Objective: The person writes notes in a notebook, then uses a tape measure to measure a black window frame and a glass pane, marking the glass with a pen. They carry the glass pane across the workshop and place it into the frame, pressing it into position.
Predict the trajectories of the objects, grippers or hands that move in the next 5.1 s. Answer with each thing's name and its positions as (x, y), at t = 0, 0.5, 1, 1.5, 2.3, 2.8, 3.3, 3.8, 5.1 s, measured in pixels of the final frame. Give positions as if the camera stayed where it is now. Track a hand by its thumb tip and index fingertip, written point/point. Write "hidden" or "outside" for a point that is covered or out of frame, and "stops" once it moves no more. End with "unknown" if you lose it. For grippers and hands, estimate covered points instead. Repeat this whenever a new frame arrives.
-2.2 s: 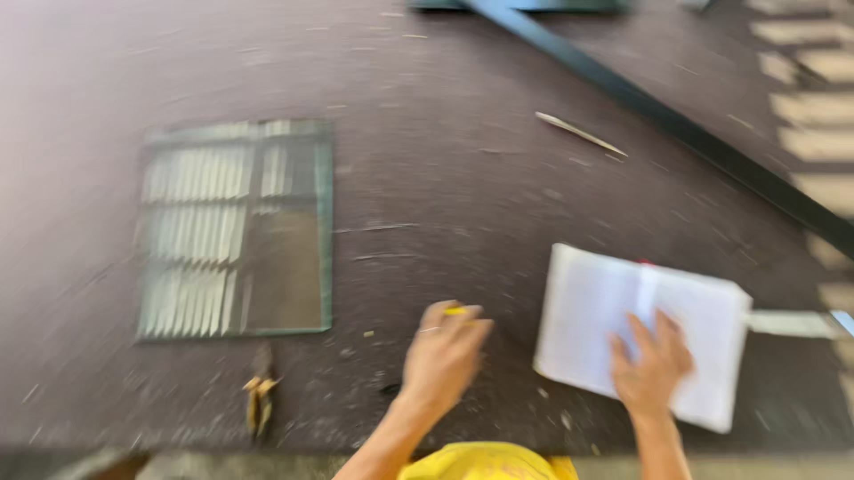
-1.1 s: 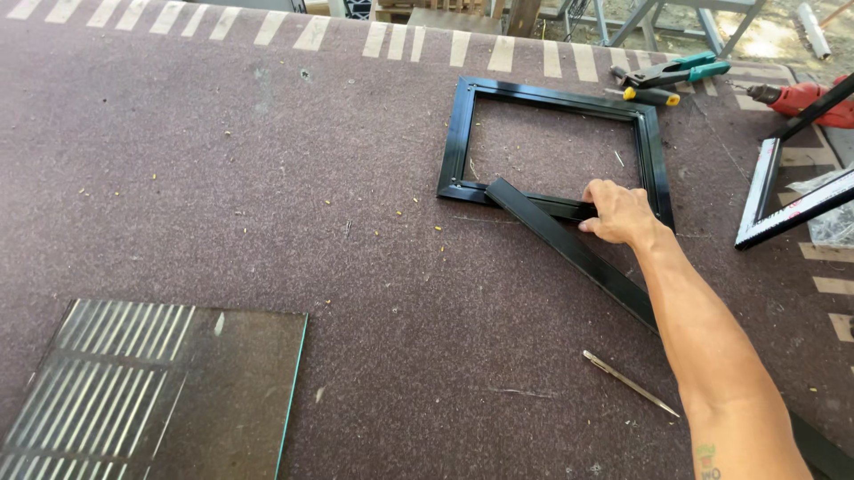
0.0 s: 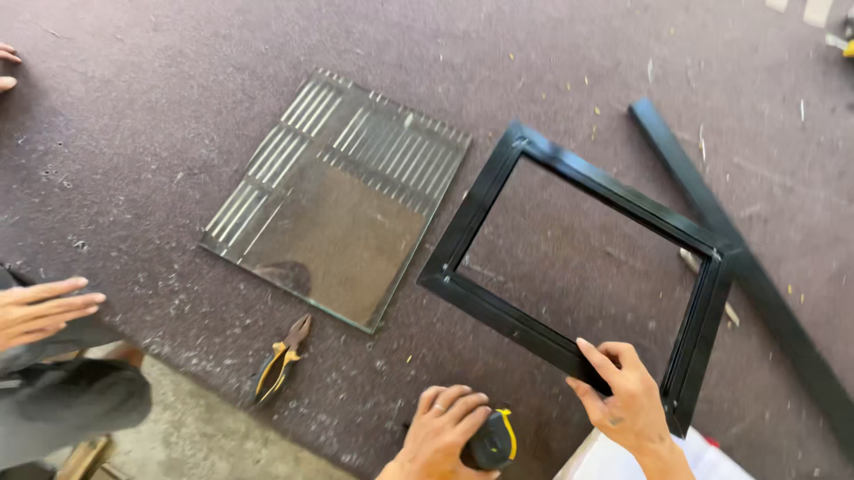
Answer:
black rectangular window frame: (584, 273) (554, 292) (554, 277) stops
glass pane: (339, 197) (339, 197) (346, 190) (337, 154) (345, 164) stops
yellow and black tape measure: (490, 440) (480, 458) (480, 458) (480, 458) (467, 468) outside (328, 266) (305, 265) (336, 248)
left hand: (493, 468)/(489, 405) (337, 310)/(323, 285) (369, 256)/(341, 221) (338, 208)/(311, 174) outside/(455, 410) outside/(475, 467) (318, 285)/(327, 259) (310, 281)/(316, 257) (313, 257)/(322, 248)
right hand: (573, 381)/(581, 341) (535, 387)/(541, 355) (539, 371)/(545, 338) outside/(495, 433) outside/(475, 448) outside (634, 396)/(641, 395) (690, 392)/(698, 384) (607, 405)/(609, 394)

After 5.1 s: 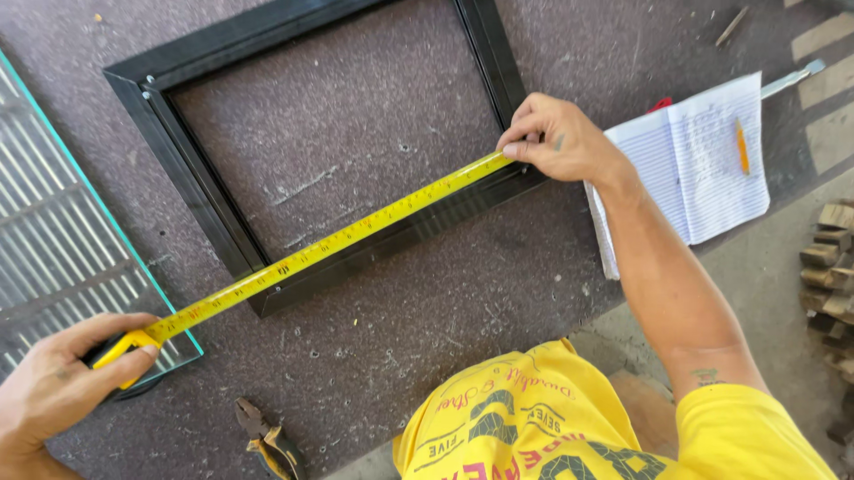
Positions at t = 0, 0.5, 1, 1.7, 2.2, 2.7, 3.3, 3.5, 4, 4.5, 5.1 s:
yellow and black tape measure: (123, 357) (138, 345) (146, 333) (163, 317) (151, 324) (141, 328) (152, 321) (165, 308) (177, 299) (177, 302) (172, 304)
left hand: (152, 352)/(152, 328) (166, 348)/(159, 317) (173, 338)/(164, 307) (178, 327)/(168, 295) (176, 331)/(161, 297) (176, 331)/(157, 298) (178, 327)/(163, 292) (181, 320)/(166, 287) stops
right hand: (509, 157)/(502, 146) (514, 149)/(509, 140) (521, 139)/(517, 132) (531, 126)/(531, 126) (525, 132)/(524, 127) (520, 138)/(520, 130) (529, 134)/(527, 129) (531, 126)/(532, 122) (534, 118)/(535, 118) (537, 120)/(538, 117) (532, 127)/(534, 121)

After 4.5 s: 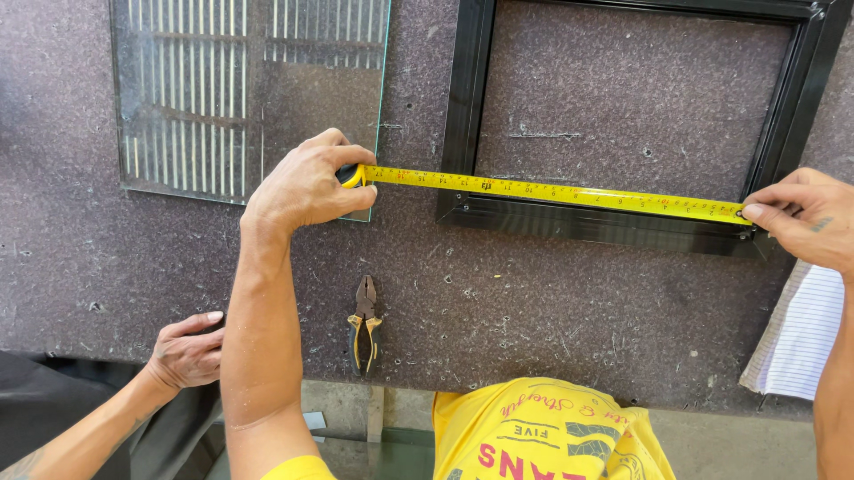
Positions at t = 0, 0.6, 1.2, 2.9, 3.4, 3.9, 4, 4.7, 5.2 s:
yellow and black tape measure: (351, 177) (349, 177) (347, 176) (436, 393) (437, 396) (444, 394) stops
left hand: (369, 196)/(369, 160) (366, 194)/(369, 161) (367, 193)/(368, 159) (447, 383)/(431, 367) (449, 386)/(433, 370) (461, 385)/(434, 370) stops
right hand: (747, 205)/(748, 203) (739, 208)/(743, 204) (737, 211)/(739, 202) outside unknown

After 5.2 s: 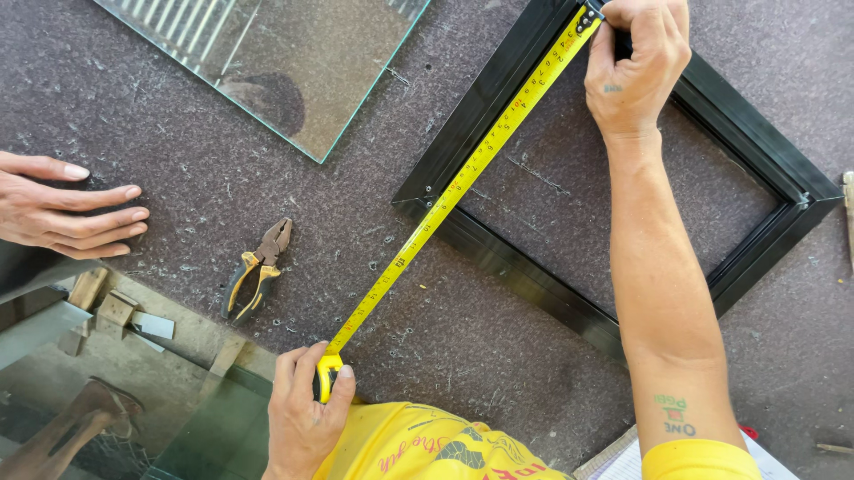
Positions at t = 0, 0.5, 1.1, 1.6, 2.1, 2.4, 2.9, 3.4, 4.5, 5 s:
yellow and black tape measure: (326, 377) (327, 376) (327, 376) (329, 373) (328, 374) (329, 372) (329, 370) (253, 249) (329, 94) (335, 102)
left hand: (346, 371)/(322, 345) (347, 369)/(324, 345) (348, 368)/(325, 343) (348, 367)/(326, 342) (349, 366)/(326, 341) (348, 365)/(326, 339) (349, 362)/(327, 338) (270, 256)/(272, 211) (339, 126)/(363, 91) (344, 134)/(366, 96)
right hand: (612, 23)/(608, 23) (612, 24)/(607, 19) (612, 19)/(607, 19) (614, 20)/(608, 19) (613, 17)/(608, 18) (611, 16)/(607, 15) (608, 15)/(605, 17) (730, 245)/(738, 247) (645, 343)/(646, 340) (645, 343)/(643, 341)

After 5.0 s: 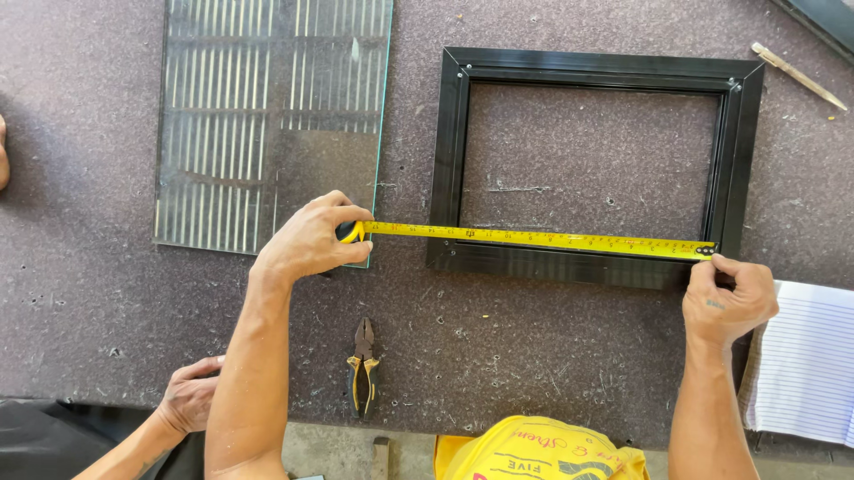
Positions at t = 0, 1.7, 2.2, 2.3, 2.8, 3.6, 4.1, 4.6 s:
yellow and black tape measure: (351, 233) (542, 310) (518, 330) (502, 328) (334, 286) (353, 278) (361, 273) (357, 263)
right hand: (719, 274)/(715, 273) (719, 310)/(728, 311) (728, 325)/(751, 327) (727, 322)/(752, 326) (731, 324)/(757, 330) (754, 306)/(767, 306) (756, 303)/(768, 303) (742, 291)/(757, 294)

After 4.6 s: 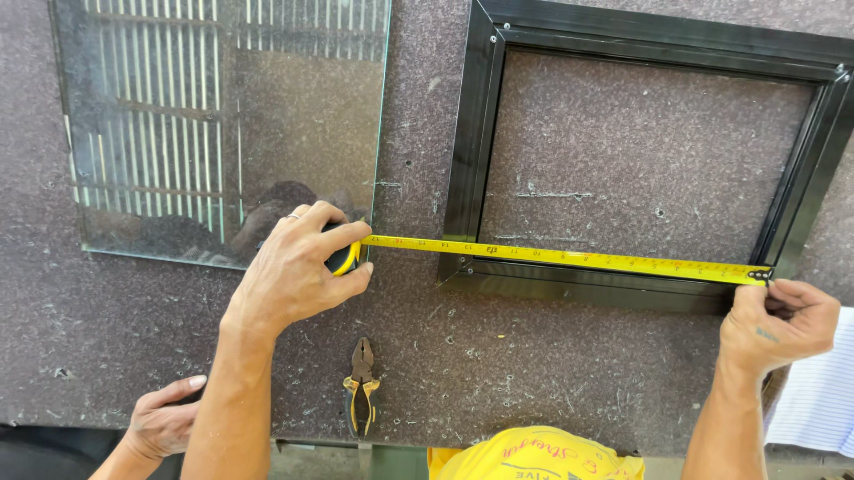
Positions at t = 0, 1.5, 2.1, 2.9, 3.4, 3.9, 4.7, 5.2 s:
black rectangular window frame: (643, 160) (643, 160) (643, 160) (643, 160) (643, 160) (643, 160) (643, 160) (655, 177)
yellow and black tape measure: (343, 252) (339, 221) (337, 217) (332, 197) (325, 199) (324, 207) (321, 206) (326, 281)
left hand: (366, 268)/(365, 232) (357, 240)/(357, 203) (356, 236)/(356, 200) (348, 210)/(346, 168) (346, 202)/(342, 152) (348, 202)/(337, 148) (339, 202)/(328, 149) (344, 275)/(329, 244)
right hand: (758, 287)/(775, 293) (738, 255)/(751, 257) (738, 249)/(751, 252) (727, 222)/(739, 224) (722, 205)/(735, 202) (711, 197)/(724, 192) (703, 195)/(715, 190) (708, 237)/(762, 206)

